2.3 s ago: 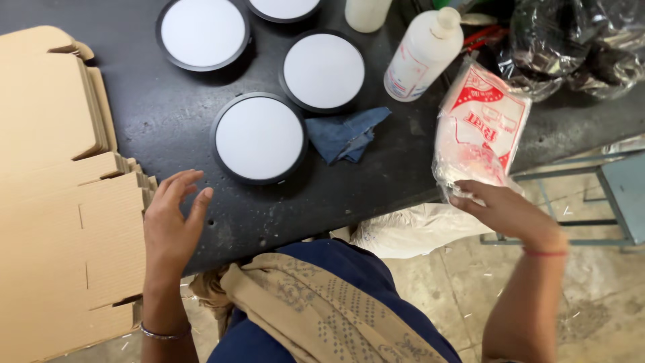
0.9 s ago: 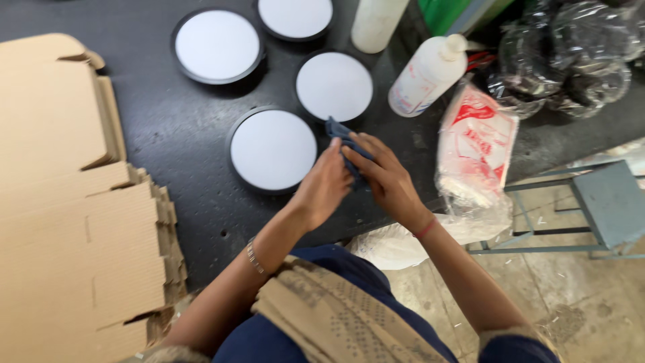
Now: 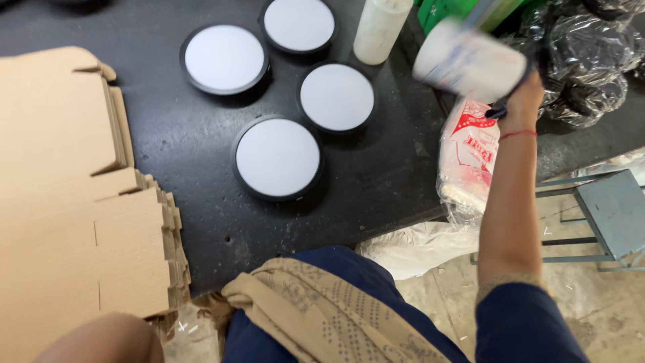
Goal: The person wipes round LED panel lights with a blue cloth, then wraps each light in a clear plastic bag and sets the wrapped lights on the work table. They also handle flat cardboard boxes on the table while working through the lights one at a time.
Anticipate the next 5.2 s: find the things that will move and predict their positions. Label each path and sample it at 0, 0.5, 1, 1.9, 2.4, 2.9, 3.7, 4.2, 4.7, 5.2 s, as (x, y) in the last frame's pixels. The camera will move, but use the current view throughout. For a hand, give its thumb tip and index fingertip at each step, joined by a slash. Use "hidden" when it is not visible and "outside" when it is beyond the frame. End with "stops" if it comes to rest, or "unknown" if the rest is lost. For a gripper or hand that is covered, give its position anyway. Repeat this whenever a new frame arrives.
blue cloth: (506, 103) (489, 106) (490, 95) (358, 84) (259, 160) (280, 120) (280, 186) (267, 147) (281, 204) (259, 157)
white bottle with printed label: (469, 61) (527, 32) (538, 38) (430, 91) stops
round LED panel light: (277, 157) (277, 157) (277, 157) (277, 157) (284, 148) (279, 158) (299, 164) (291, 163) stops
right hand: (529, 57)/(515, 59) (513, 77)/(494, 75) (527, 74)/(507, 61) (370, 89)/(368, 83) (272, 172)/(257, 148) (274, 141)/(273, 113) (293, 194)/(265, 190) (283, 157)/(259, 136) (298, 222)/(275, 204) (275, 169)/(248, 152)

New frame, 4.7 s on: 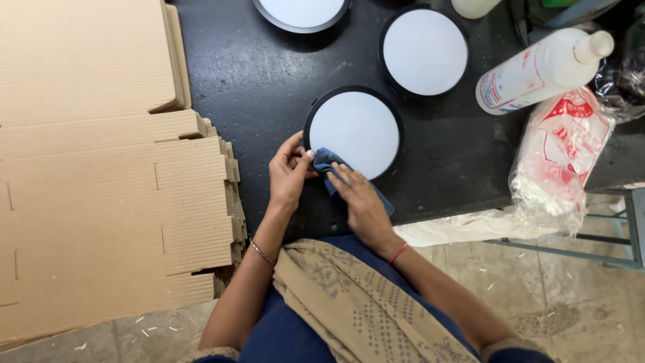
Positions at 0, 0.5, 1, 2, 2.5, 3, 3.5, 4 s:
blue cloth: (338, 171) (320, 115) (411, 130) (390, 114) (452, 86) (407, 146) (453, 121) (383, 108)
round LED panel light: (354, 135) (355, 133) (343, 134) (300, 118) stops
round LED panel light: (424, 52) (424, 52) (424, 52) (422, 100) (418, 103) (423, 101) (419, 104) (425, 103)
left hand: (312, 151)/(306, 132) (300, 145)/(305, 132) (296, 137)/(290, 121) (385, 143)/(365, 108) (389, 143)/(369, 101) (376, 125)/(371, 106) (384, 125)/(371, 99) (368, 117)/(371, 105)
right hand: (354, 194)/(335, 172) (336, 132)/(312, 109) (427, 158)/(411, 132) (405, 131)/(387, 108) (433, 95)/(444, 65) (420, 163)/(402, 140) (450, 128)/(458, 101) (395, 123)/(377, 97)

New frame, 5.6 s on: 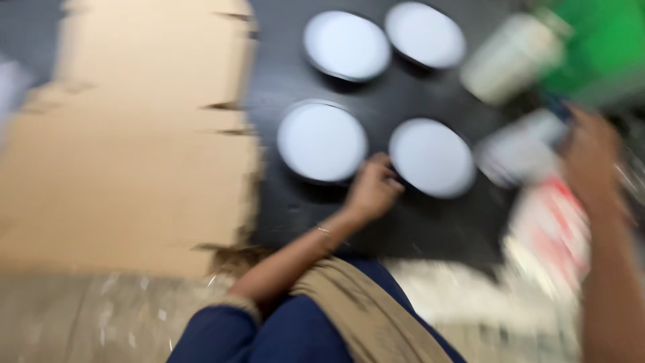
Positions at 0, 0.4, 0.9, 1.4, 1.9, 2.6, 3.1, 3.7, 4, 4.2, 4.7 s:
blue cloth: (556, 106) hidden hidden hidden (412, 54) (310, 20) (292, 29) (314, 5) (299, 36) (300, 32) (353, 42)
round LED panel light: (347, 45) (347, 45) (347, 45) (347, 45) (353, 45) (339, 55) (339, 54) (340, 59) (342, 68) stops

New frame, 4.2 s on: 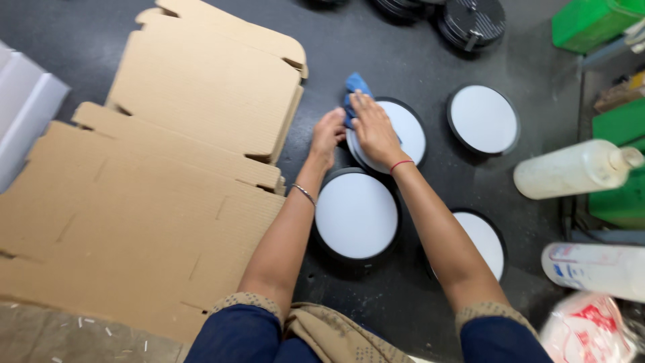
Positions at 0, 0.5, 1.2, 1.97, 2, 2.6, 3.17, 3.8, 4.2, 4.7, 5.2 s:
blue cloth: (355, 96) (406, 113) (414, 147) (414, 142) (411, 148) (474, 191) (440, 139) (488, 131) (414, 125) (463, 159) (475, 144)
round LED panel light: (387, 135) (385, 137) (384, 139) (383, 136) (384, 136) (356, 94) stops
round LED panel light: (484, 119) (484, 119) (484, 119) (484, 119) (484, 119) (484, 119) (455, 138) (450, 143) (456, 142) (452, 143) (450, 142)
left hand: (342, 110)/(346, 104) (353, 124)/(351, 115) (352, 127)/(351, 118) (356, 128)/(351, 115) (355, 128)/(351, 115) (408, 114)/(402, 93) (418, 150)/(410, 124) (413, 159)/(409, 125) (410, 146)/(406, 127) (414, 137)/(408, 120) (414, 137)/(410, 122)
right hand: (351, 115)/(349, 86) (398, 117)/(413, 93) (412, 172)/(404, 150) (421, 167)/(408, 146) (419, 175)/(405, 153) (480, 193)/(483, 172) (453, 164)/(447, 141) (468, 140)/(494, 110) (427, 149)/(410, 127) (474, 181)/(463, 156) (472, 165)/(469, 138)

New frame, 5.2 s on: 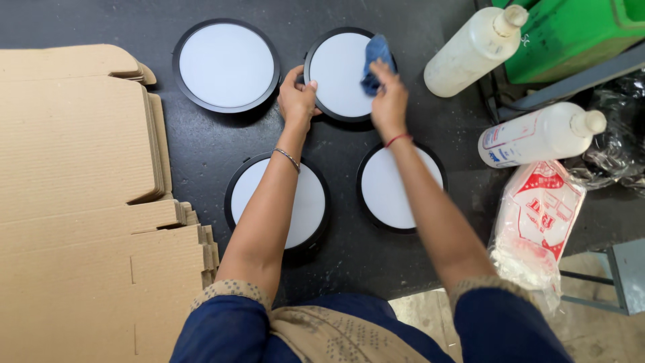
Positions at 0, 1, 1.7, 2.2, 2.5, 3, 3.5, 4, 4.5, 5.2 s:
blue cloth: (377, 63) (451, 146) stops
round LED panel light: (348, 75) (353, 97) stops
red and white packet of plastic bags: (536, 219) (536, 219) (523, 210) (538, 214) (535, 207) (537, 193) (531, 188) (528, 196) stops
clear plastic bag: hidden hidden hidden hidden hidden hidden hidden (536, 285) (631, 348) (395, 351)
left hand: (315, 84)/(305, 69) (338, 161)/(339, 140) (485, 321)/(490, 320) (498, 292)/(505, 291) (507, 281)/(513, 274) (508, 259)/(526, 246) (508, 254)/(526, 242) (493, 254)/(498, 244) (494, 259)/(498, 244) (392, 342)/(384, 335)
right hand: (380, 87)/(365, 61) (457, 204)/(457, 189) (493, 253)/(492, 251) (510, 248)/(510, 235) (521, 241)/(524, 236) (529, 242)/(532, 237) (531, 239)/(532, 234) (541, 315)/(543, 315) outside (424, 294)/(429, 283)

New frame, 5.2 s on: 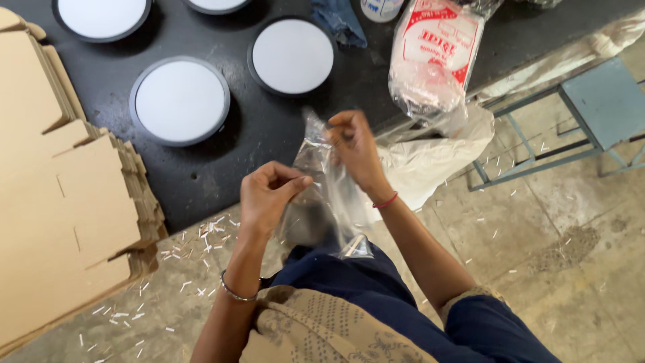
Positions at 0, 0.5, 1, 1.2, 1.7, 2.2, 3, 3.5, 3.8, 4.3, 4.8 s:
clear plastic bag: (322, 192) (325, 224) (351, 186) (373, 179) (327, 162) (320, 149) (415, 131) (389, 148) (381, 155) (310, 196) (249, 261)
clear plastic bag: hidden hidden hidden hidden (406, 141) (524, 62) (434, 89) (393, 63) (392, 76) (391, 90) (391, 90)
left hand: (311, 177)/(304, 176) (328, 190)/(310, 201) (357, 161)/(338, 166) (361, 140)/(340, 150) (267, 92)/(271, 85) (287, 71)/(285, 65) (423, 53)/(409, 65) (389, 77)/(380, 72) (364, 73)/(363, 71) (187, 179)/(184, 167) (229, 221)/(159, 219)
right hand: (335, 133)/(338, 124) (320, 228)/(326, 182) (362, 170)/(365, 167) (382, 153)/(383, 151) (455, 96)/(460, 97) (529, 95)/(533, 89) (392, 84)/(387, 59) (394, 29)/(391, 16) (384, 43)/(375, 36) (325, 178)/(312, 174) (218, 199)/(211, 193)

